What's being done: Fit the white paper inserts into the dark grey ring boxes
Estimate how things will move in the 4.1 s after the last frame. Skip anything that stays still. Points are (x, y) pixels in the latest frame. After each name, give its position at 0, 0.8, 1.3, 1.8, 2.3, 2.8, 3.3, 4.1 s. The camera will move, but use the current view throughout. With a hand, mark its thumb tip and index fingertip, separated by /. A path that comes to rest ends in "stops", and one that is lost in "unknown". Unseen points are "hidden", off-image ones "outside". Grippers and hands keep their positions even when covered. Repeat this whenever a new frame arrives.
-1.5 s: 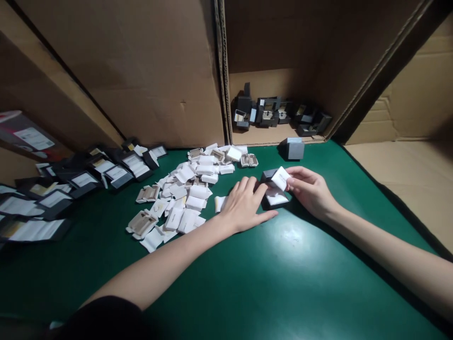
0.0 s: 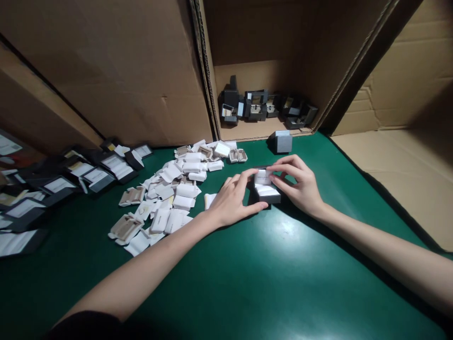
dark grey ring box: (266, 190) (268, 188) (268, 188) (268, 188) (267, 187) (242, 154) (149, 135) (149, 160)
white paper insert: (263, 178) (268, 188) (268, 188) (268, 188) (267, 188) (244, 161) (153, 139) (152, 159)
left hand: (267, 205)/(260, 173) (269, 207)/(264, 178) (269, 205)/(265, 184) (269, 205)/(264, 186) (270, 206)/(265, 184) (241, 174)/(239, 156) (159, 147)/(148, 137) (158, 138)/(154, 132)
right hand: (275, 176)/(268, 171) (274, 177)/(271, 170) (275, 178)/(266, 182) (273, 179)/(259, 174) (274, 179)/(264, 184) (297, 159)/(279, 166) (276, 166)/(279, 150) (279, 165)/(277, 152)

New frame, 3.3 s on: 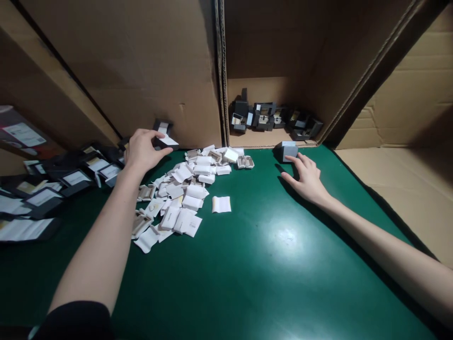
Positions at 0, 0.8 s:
dark grey ring box: (165, 137) (163, 160)
white paper insert: (168, 141) (166, 159)

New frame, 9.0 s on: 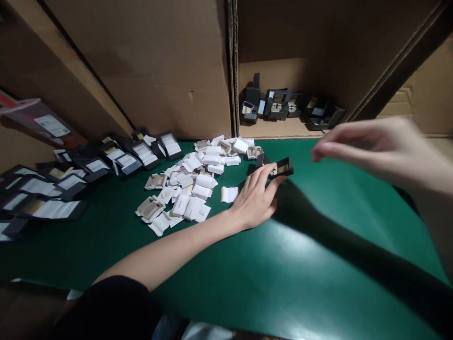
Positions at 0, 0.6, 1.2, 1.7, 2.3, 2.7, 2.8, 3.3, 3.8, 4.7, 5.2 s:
small creased white paper insert: (229, 194) (236, 191) (243, 189) (253, 183) (266, 176) (270, 178) (273, 173) (272, 170) (272, 173) (270, 171) (269, 170)
left hand: (272, 198)/(284, 180) (257, 177)/(263, 170) (241, 191)/(248, 185) (249, 161)/(253, 165) (262, 172)/(259, 172) (263, 180)/(261, 175) (261, 183)/(262, 175) (262, 190)/(269, 186) stops

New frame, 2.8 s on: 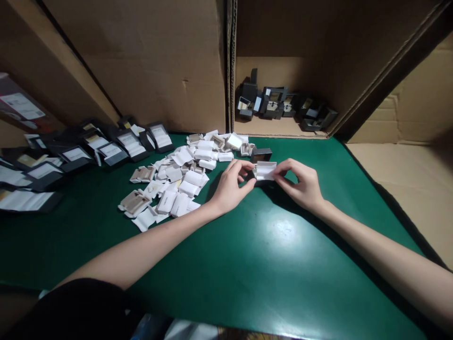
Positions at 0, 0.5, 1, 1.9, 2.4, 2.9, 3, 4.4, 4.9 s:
left hand: (253, 180)/(254, 173) (254, 187)/(260, 184) (253, 187)/(259, 186) (252, 186)/(260, 184) (252, 186)/(259, 185) (256, 190)/(261, 188) stops
right hand: (278, 176)/(276, 178) (278, 174)/(269, 176) (281, 175)/(269, 178) (279, 175)/(265, 175) (276, 176)/(266, 171) (274, 179)/(264, 180) (274, 179)/(263, 179) (278, 182)/(265, 174) (278, 183)/(263, 170)

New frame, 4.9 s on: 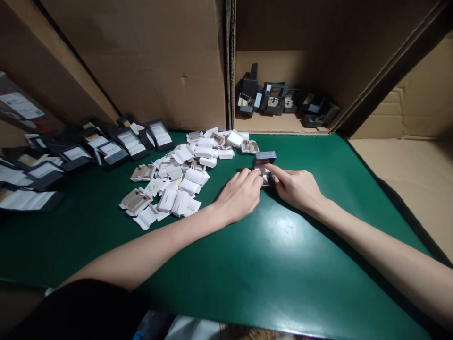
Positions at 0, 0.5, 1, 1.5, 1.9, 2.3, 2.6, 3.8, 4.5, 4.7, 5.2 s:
dark grey ring box: (265, 167) (265, 167) (266, 168) (265, 168) (265, 168) (261, 170) (262, 177) (267, 167) (267, 166) (271, 165) (272, 161)
small creased white paper insert: (264, 175) (263, 175) (266, 175) (267, 172) (265, 174) (262, 168) (262, 176) (267, 165) (267, 165) hidden hidden
white folded paper insert: (235, 139) (235, 139) (235, 139) (235, 139) (235, 139) (235, 142) (236, 152) (244, 172) (248, 169) (252, 169) (262, 183)
left hand: (256, 190)/(259, 187) (257, 192)/(259, 187) (257, 191)/(261, 186) (258, 191)/(260, 182) (256, 188)/(263, 176) (238, 174)/(238, 154) (238, 172)/(246, 154) (237, 178)/(247, 166) (243, 178)/(253, 161) (249, 179)/(256, 159) (255, 192)/(269, 172)
right hand: (279, 181)/(264, 167) (281, 181)/(263, 168) (278, 179)/(265, 168) (277, 178)/(267, 165) (277, 180)/(265, 167) (274, 181)/(264, 172) (268, 192)/(266, 188) (270, 182)/(274, 186) (271, 180)/(274, 183) (270, 183)/(271, 185) (276, 183)/(272, 173)

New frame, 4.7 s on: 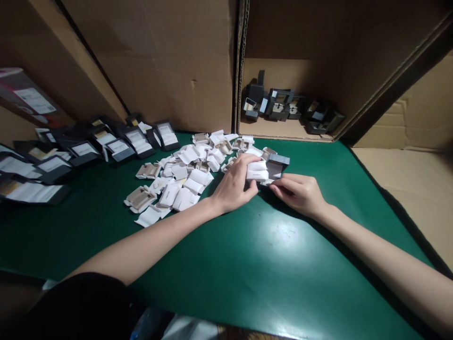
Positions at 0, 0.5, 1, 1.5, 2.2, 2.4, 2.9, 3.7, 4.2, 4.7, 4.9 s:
white folded paper insert: (258, 172) (268, 186) (273, 180) (268, 178) (270, 181) (274, 178) (287, 178) (281, 183) stops
left hand: (253, 182)/(262, 162) (259, 194)/(275, 175) (267, 187)/(269, 176) (264, 178)/(264, 168) (263, 183)/(262, 171) (262, 180)/(261, 174) (264, 196)/(272, 191) (266, 191)/(269, 189) (264, 192)/(267, 192) (262, 193)/(263, 194) (261, 193)/(263, 194)
right hand: (274, 187)/(274, 189) (280, 187)/(277, 176) (275, 190)/(281, 183) (272, 191)/(270, 185) (272, 191)/(272, 181) (275, 187)/(276, 178) (290, 188)/(286, 183) (287, 192)/(278, 186) stops

